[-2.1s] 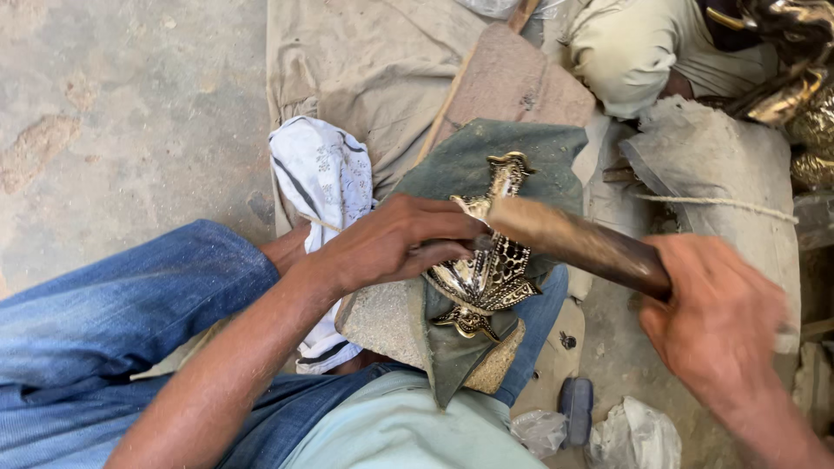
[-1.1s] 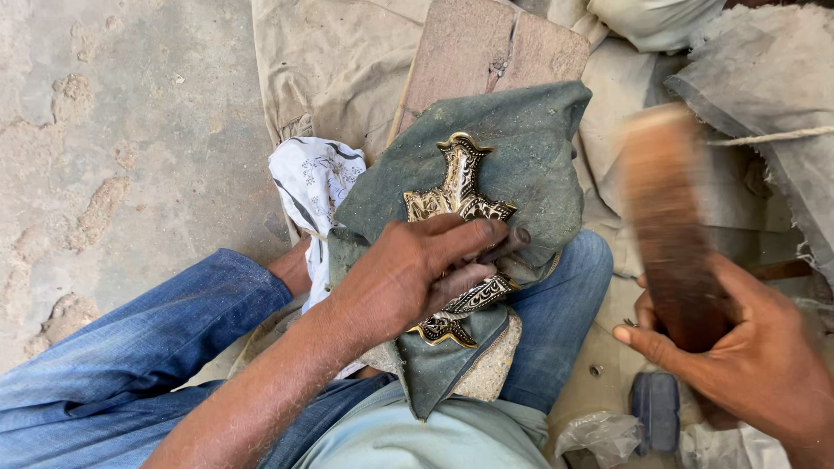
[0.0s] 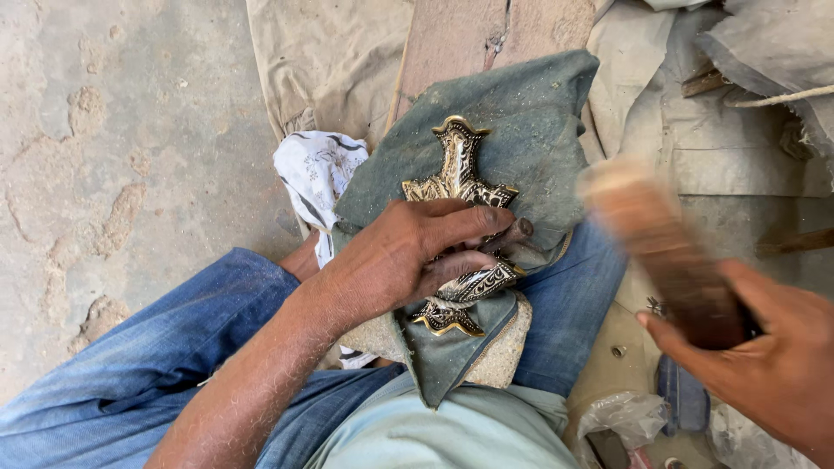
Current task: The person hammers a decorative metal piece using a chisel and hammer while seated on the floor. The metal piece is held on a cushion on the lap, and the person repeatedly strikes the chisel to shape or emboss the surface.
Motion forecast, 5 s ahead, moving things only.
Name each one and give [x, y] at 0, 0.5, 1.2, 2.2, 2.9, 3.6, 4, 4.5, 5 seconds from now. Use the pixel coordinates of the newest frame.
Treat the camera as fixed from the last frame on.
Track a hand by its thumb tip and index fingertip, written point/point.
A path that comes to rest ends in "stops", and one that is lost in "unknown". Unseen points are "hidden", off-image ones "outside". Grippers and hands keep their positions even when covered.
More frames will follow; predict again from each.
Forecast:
wooden mallet stick: [667, 254] [745, 246] [633, 298] [656, 301] [623, 156] [551, 146] [562, 93] [550, 178] [539, 152]
small metal chisel: [507, 236] [511, 243] [511, 251] [520, 262] [442, 201] [455, 197] [461, 199] [471, 208] [477, 204]
left hand: [497, 265]/[517, 215] [494, 273]/[516, 225] [495, 273]/[528, 234] [499, 278]/[538, 242] [465, 225]/[440, 195] [470, 232]/[454, 184] [473, 236]/[459, 185] [481, 236]/[466, 201] [481, 238]/[476, 186]
right hand: [654, 323]/[685, 283] [666, 325]/[671, 304] [645, 342]/[666, 313] [635, 352]/[685, 322] [688, 224]/[693, 136] [624, 206]/[600, 112] [629, 184]/[632, 92] [622, 223]/[592, 137] [604, 210]/[600, 119]

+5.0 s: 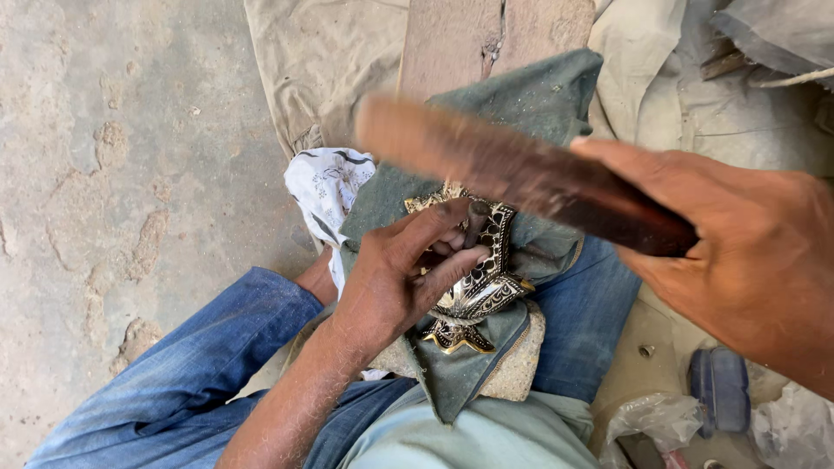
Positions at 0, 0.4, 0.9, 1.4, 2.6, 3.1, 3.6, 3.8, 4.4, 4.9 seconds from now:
wooden mallet stick: [528, 173] [526, 190] [547, 129] [529, 133] [811, 368] outside [822, 345] [713, 345] [734, 341] [709, 345]
small metal chisel: [474, 225] [478, 231] [483, 231] [427, 223] [544, 273] [543, 267] [540, 260] [538, 260] [535, 262] [530, 263]
left hand: [481, 259]/[472, 208] [482, 265]/[476, 211] [480, 267]/[475, 216] [460, 235]/[426, 240] [514, 294]/[571, 265] [513, 291]/[564, 256] [517, 286]/[563, 244] [514, 283]/[559, 246] [509, 285]/[553, 243] [504, 283]/[554, 247]
right hand: [601, 228]/[586, 137] [605, 244]/[586, 150] [607, 230]/[618, 124] [637, 218]/[624, 91] [681, 422]/[710, 376] [693, 423]/[719, 385] [707, 394]/[748, 376] [685, 422]/[724, 380] [666, 414]/[694, 369] [671, 416]/[705, 370]

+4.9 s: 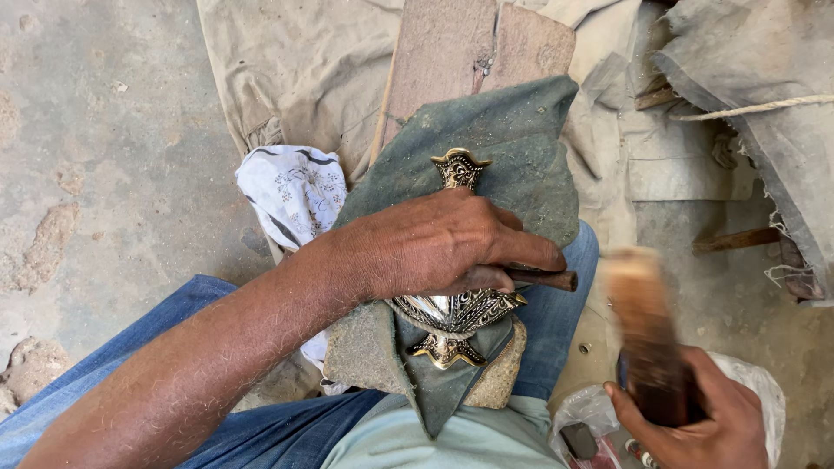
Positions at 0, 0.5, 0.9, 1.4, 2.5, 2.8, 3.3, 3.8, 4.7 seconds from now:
wooden mallet stick: [648, 339] [727, 348] [638, 302] [615, 114] [572, 124] [571, 136] [537, 182] [581, 129] hidden
small metal chisel: [541, 278] [543, 276] [455, 201] [449, 200] [463, 199] [472, 198] [465, 206] [468, 208] [418, 190]
left hand: [513, 296]/[564, 263] [520, 295]/[573, 266] [471, 234]/[447, 208] [467, 233]/[445, 181] [475, 237]/[461, 187] [478, 237]/[468, 188] [475, 231]/[463, 192] [491, 235]/[486, 196] [438, 216]/[418, 163]
right hand: [617, 400]/[643, 359] [628, 389]/[654, 357] [610, 340]/[617, 304] [689, 182]/[692, 101] [635, 206]/[641, 123] [627, 221]/[631, 126] [582, 199]/[567, 124] [602, 206]/[617, 104] [507, 68]/outside

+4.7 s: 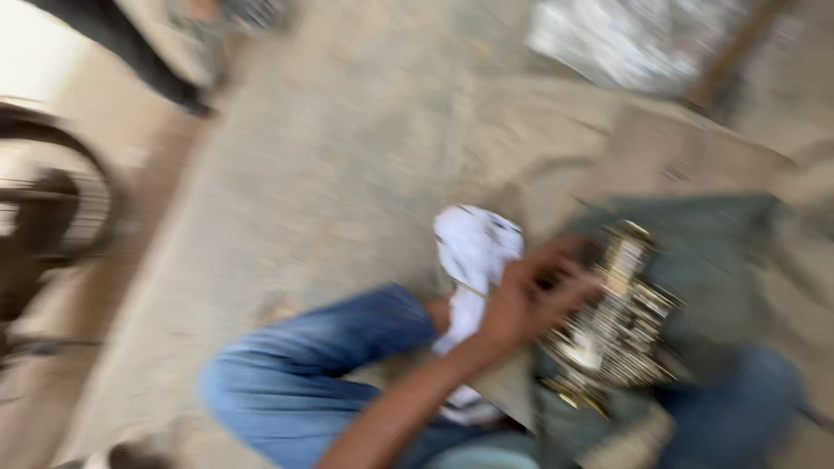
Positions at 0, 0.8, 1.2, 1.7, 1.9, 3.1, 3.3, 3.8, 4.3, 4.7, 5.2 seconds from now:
wooden mallet stick: hidden hidden outside [800, 380] outside [780, 314] [739, 331] [785, 364] outside outside [787, 303]
small metal chisel: [586, 261] [672, 290] [696, 321] [703, 330] [703, 328] [694, 318] [694, 322] [692, 318] [685, 316] [670, 286] [694, 300]
left hand: [601, 285]/[591, 240] [663, 324]/[682, 274] [675, 343]/[710, 307] [677, 352]/[716, 319] [676, 348]/[713, 318] [677, 342]/[715, 309] [677, 343]/[714, 310] [673, 340]/[707, 304] [678, 333]/[706, 305] [658, 324]/[657, 293] [676, 330]/[695, 294]
right hand: [693, 179]/[727, 121] outside outside/[827, 454] [810, 422]/outside [821, 423]/outside [791, 386]/[823, 353] [793, 401]/[815, 359] [825, 423]/outside [833, 433]/outside outside [813, 389]/outside

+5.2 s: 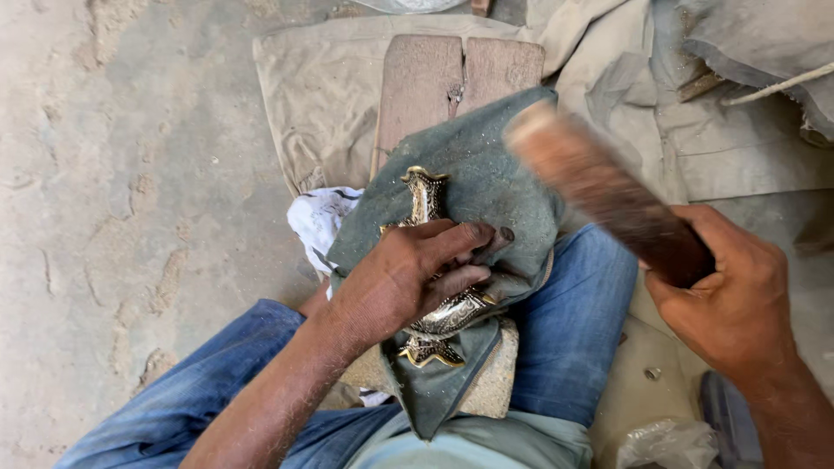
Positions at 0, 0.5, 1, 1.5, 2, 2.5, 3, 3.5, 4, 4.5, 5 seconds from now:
wooden mallet stick: [610, 195] [566, 236] [574, 240] [592, 224] [669, 190] [591, 248] [588, 247] [626, 165] [596, 209] [731, 262] [683, 318]
small metal chisel: [493, 242] [482, 255] [489, 255] [492, 253] [497, 255] [499, 260] [489, 262] [457, 236] [473, 237] [521, 251] [527, 263]
left hand: [486, 280]/[493, 236] [482, 282]/[489, 238] [487, 286]/[497, 239] [489, 283]/[499, 242] [489, 284]/[505, 239] [488, 288]/[506, 244] [484, 284]/[495, 246] [468, 267]/[452, 241] [476, 270]/[472, 233] [513, 279]/[535, 240] [511, 282]/[544, 253]
right hand: [656, 269]/[665, 227] [654, 285]/[645, 225] [648, 290]/[639, 238] [645, 295]/[640, 251] [650, 298]/[647, 253] [652, 298]/[656, 257] [662, 303]/[651, 264] [671, 250]/[680, 209] [667, 265]/[650, 221] [642, 325]/[672, 294] [604, 356]/[625, 342]

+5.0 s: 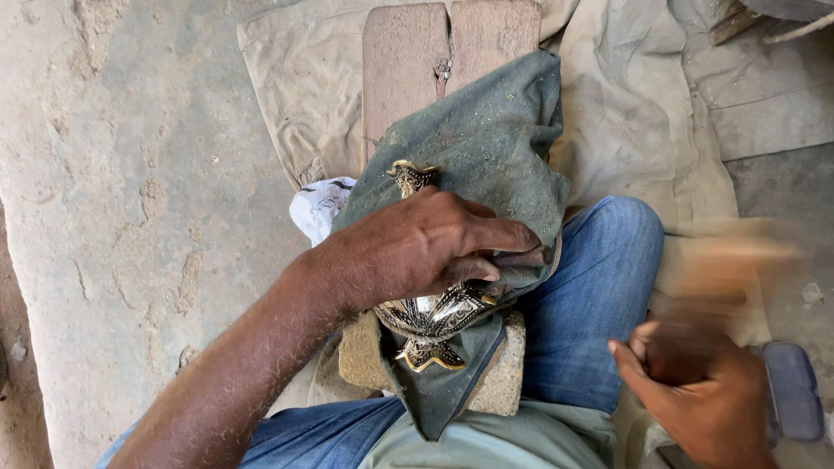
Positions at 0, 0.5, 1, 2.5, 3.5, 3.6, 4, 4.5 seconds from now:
wooden mallet stick: [710, 306] [699, 305] [732, 287] [750, 228] [756, 351] [762, 351] [647, 314] [650, 319]
small metal chisel: [521, 259] [527, 243] [519, 245] [479, 244] [502, 268] [497, 263] [497, 287] [513, 297]
left hand: [504, 281]/[541, 247] [506, 276]/[540, 238] [495, 275]/[538, 234] [471, 286]/[492, 236] [486, 300]/[519, 260] [475, 301]/[510, 253] [475, 304]/[514, 277] [481, 268]/[528, 272]
right hand: [619, 348]/[642, 333] [625, 350]/[643, 325] [624, 359]/[647, 332] [642, 347]/[661, 321] [612, 380]/[631, 373] [628, 380]/[654, 359] [650, 369]/[673, 347] [597, 367]/[613, 358]

